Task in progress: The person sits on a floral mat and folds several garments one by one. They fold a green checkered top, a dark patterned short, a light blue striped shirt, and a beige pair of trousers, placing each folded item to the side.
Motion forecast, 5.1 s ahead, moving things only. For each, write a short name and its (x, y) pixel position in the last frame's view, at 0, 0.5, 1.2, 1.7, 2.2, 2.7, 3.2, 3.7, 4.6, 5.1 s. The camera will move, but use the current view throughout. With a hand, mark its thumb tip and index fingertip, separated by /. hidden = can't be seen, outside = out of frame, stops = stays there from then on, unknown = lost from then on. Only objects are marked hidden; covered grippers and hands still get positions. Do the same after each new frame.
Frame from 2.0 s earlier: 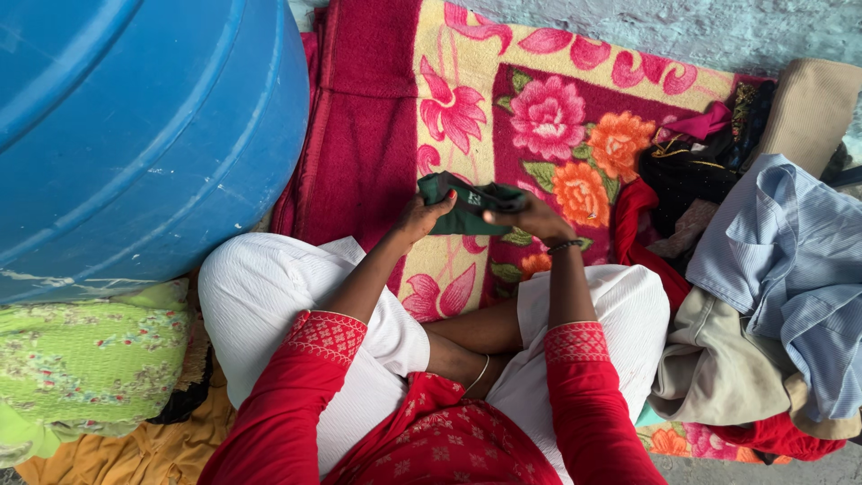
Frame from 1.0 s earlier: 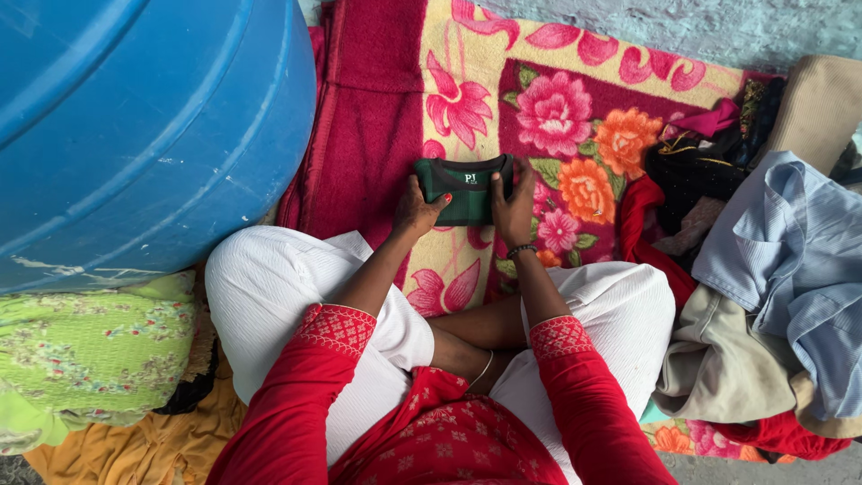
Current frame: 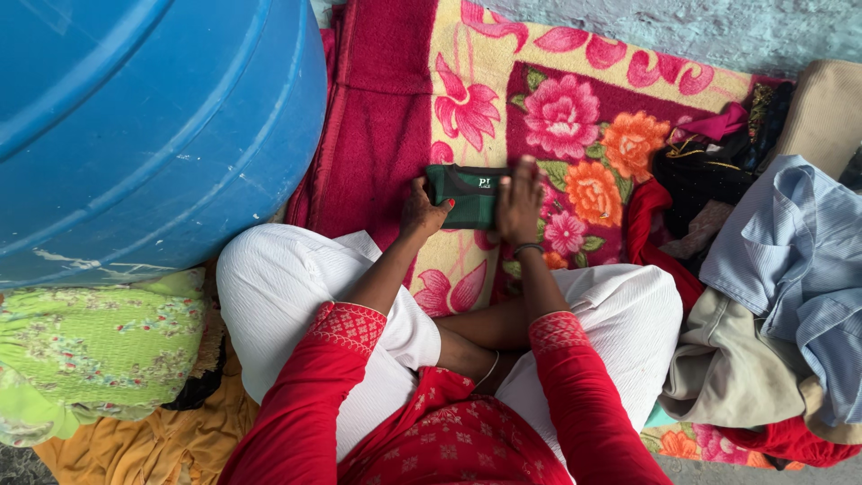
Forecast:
green checkered top: (469, 197) (472, 195) (485, 177) (279, 259) (37, 346) (65, 333) (81, 363) stops
red garment: (645, 234) (645, 234) (645, 234) (645, 234) (645, 234) (645, 234) (645, 234) (645, 234) (652, 243) (618, 244)
left hand: (451, 203)/(422, 179) (454, 199)/(431, 187) (457, 199)/(455, 185) (246, 294)/(252, 257) (2, 374)/outside (25, 351)/outside (262, 313)/(190, 314) (465, 175)/(464, 132) (454, 189)/(448, 166) (445, 190)/(440, 169)
right hand: (505, 178)/(527, 157) (488, 187)/(499, 192) (494, 198)/(483, 188) (499, 218)/(488, 216) (478, 237)/(469, 232) (489, 244)/(479, 239) (555, 239)/(546, 233) (705, 261)/(696, 252) (616, 192)/(617, 182) (687, 166)/(709, 150)

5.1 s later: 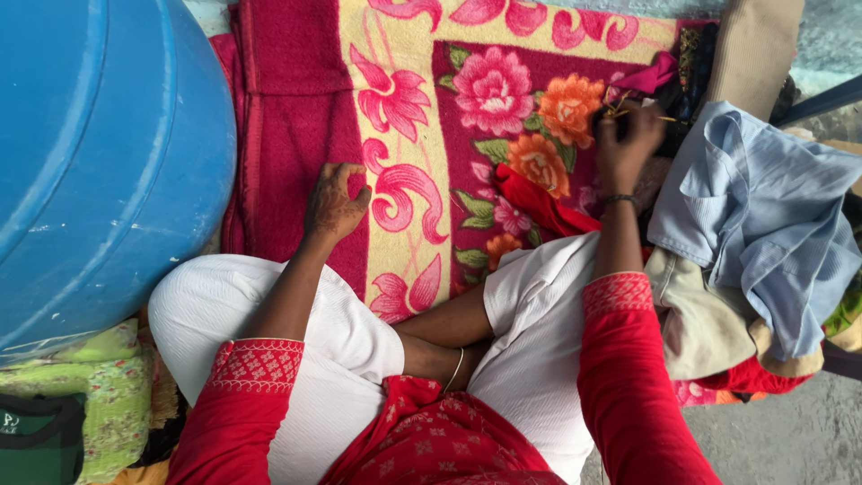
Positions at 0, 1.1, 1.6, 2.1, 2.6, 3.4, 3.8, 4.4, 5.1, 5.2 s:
dark shorts with blue pattern: hidden (724, 61) (358, 234) (371, 139) (393, 193) (401, 189) (404, 191) (401, 189) (409, 214) (404, 208)
left hand: (368, 189)/(359, 169) (365, 188)/(359, 173) (320, 150)/(358, 162) (304, 153)/(283, 105) (374, 203)/(348, 179) (388, 218)/(370, 193) (394, 206)/(394, 205) (395, 210)/(403, 173) (399, 215)/(392, 202) (398, 216)/(392, 201)
right hand: (608, 124)/(625, 105) (761, 76)/(765, 67) (415, 265)/(403, 253) (474, 198)/(471, 194) (407, 240)/(400, 226) (390, 259)/(387, 220) (381, 259)/(397, 216) (416, 214)/(419, 202) (414, 213)/(417, 191) (395, 234)/(403, 205)

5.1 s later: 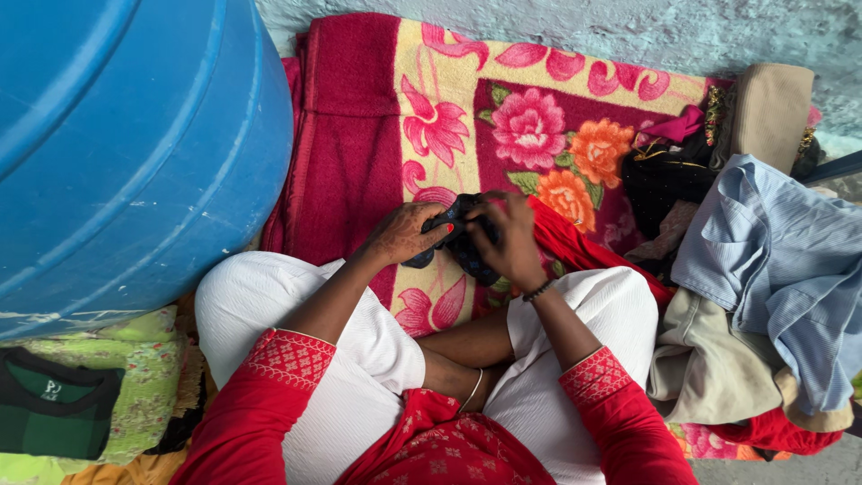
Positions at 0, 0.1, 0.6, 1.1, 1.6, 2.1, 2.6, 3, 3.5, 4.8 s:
dark shorts with blue pattern: (461, 232) (456, 226) (471, 218) (470, 215) (465, 199) (469, 190) (464, 217) (480, 211) (475, 198) (477, 206)
left hand: (450, 232)/(443, 220) (449, 233)/(442, 219) (424, 233)/(435, 195) (400, 197)/(392, 177) (383, 163)/(381, 152) (387, 170)/(388, 159) (382, 197)/(377, 186) (382, 166)/(388, 136) (410, 207)/(421, 188) (418, 180)/(414, 163)
right hand: (467, 231)/(473, 211) (447, 249)/(457, 223) (486, 239)/(504, 218) (549, 213)/(551, 201) (540, 216)/(544, 209) (552, 210)/(555, 203) (559, 210)/(574, 200) (573, 165)/(589, 145) (488, 235)/(491, 233) (469, 270)/(460, 255)

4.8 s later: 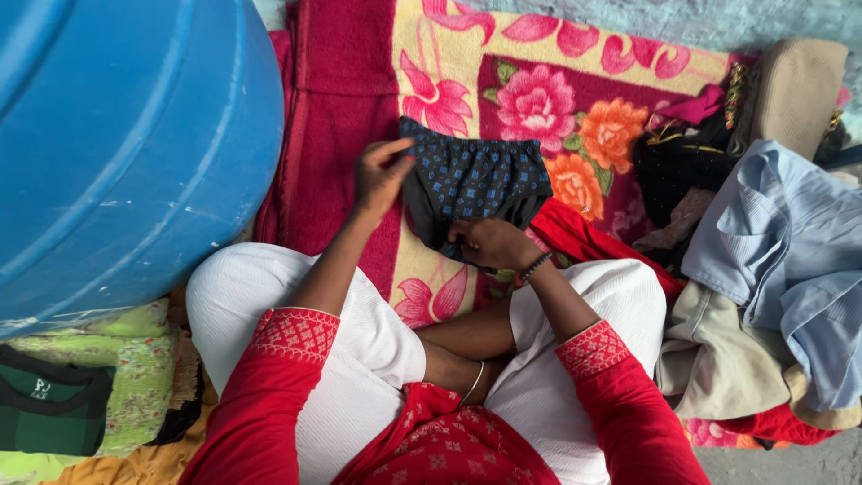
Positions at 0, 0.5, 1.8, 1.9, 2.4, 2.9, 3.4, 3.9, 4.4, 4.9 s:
left hand: (413, 160)/(409, 142) (464, 200)/(465, 180) (444, 283)/(469, 251) (452, 267)/(473, 245) (462, 263)/(471, 252) (451, 185)/(447, 139) (468, 225)/(475, 175) (460, 235)/(453, 187) (449, 226)/(448, 179) (429, 194)/(431, 174)
right hand: (465, 255)/(456, 239) (530, 178)/(533, 170) (473, 190)/(465, 160) (470, 194)/(462, 160) (466, 217)/(454, 198) (472, 176)/(473, 167) (488, 157)/(496, 148) (443, 188)/(445, 152) (441, 198)/(451, 153) (443, 207)/(442, 171)

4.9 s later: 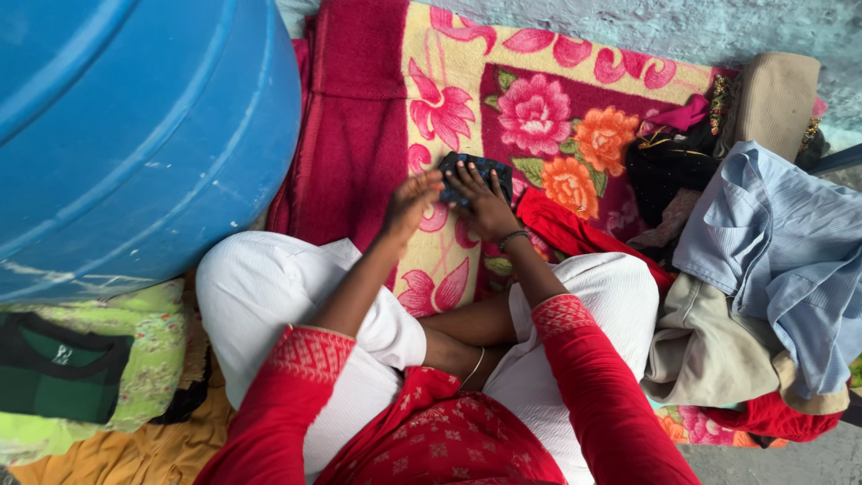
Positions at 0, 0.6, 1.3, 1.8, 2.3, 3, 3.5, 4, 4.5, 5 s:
dark shorts with blue pattern: (475, 183) (471, 203) (469, 214) (415, 204) (95, 357) (20, 348) (14, 352) (60, 356) stops
left hand: (437, 192)/(439, 174) (444, 220)/(453, 200) (440, 208)/(448, 196) (388, 213)/(385, 184) (32, 380)/(16, 332) outside (65, 321)/outside (325, 242)/(259, 205) (443, 189)/(437, 137) (436, 193)/(435, 144)
right hand: (451, 206)/(450, 171) (532, 207)/(482, 195) (508, 197)/(495, 195) (515, 194)/(492, 195) (499, 199)/(478, 201) (495, 210)/(481, 211) (488, 216)/(474, 216) (545, 203)/(533, 195) (783, 309)/(823, 305) (750, 304)/(800, 300)

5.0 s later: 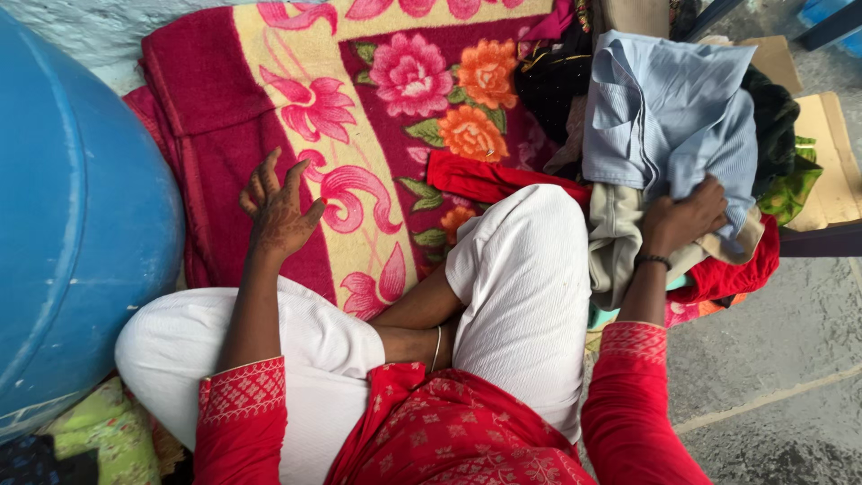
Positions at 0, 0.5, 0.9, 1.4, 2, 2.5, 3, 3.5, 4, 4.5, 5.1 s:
light blue striped shirt: (671, 124) (509, 78) (292, 147) (292, 145) (295, 166) (296, 162) (305, 175) (356, 197) (348, 198) (309, 213) (332, 178)
left hand: (327, 205)/(305, 160) (233, 171)/(253, 162) (239, 186)/(240, 199) (321, 225)/(258, 172) (217, 244)/(186, 222) (311, 210)/(284, 181) (341, 236)/(294, 171) (355, 248)/(339, 211) (314, 193)/(326, 209) (304, 197)/(322, 204) (181, 196)/(203, 175)
right hand: (662, 197)/(704, 177) (425, 169)/(444, 121) (346, 270)/(330, 251) (377, 191)/(372, 180) (405, 162)/(402, 160) (334, 126)/(347, 96) (359, 157)/(358, 163) (440, 168)/(457, 158) (415, 174)/(409, 167) (356, 291)/(367, 278) (449, 227)/(440, 223)

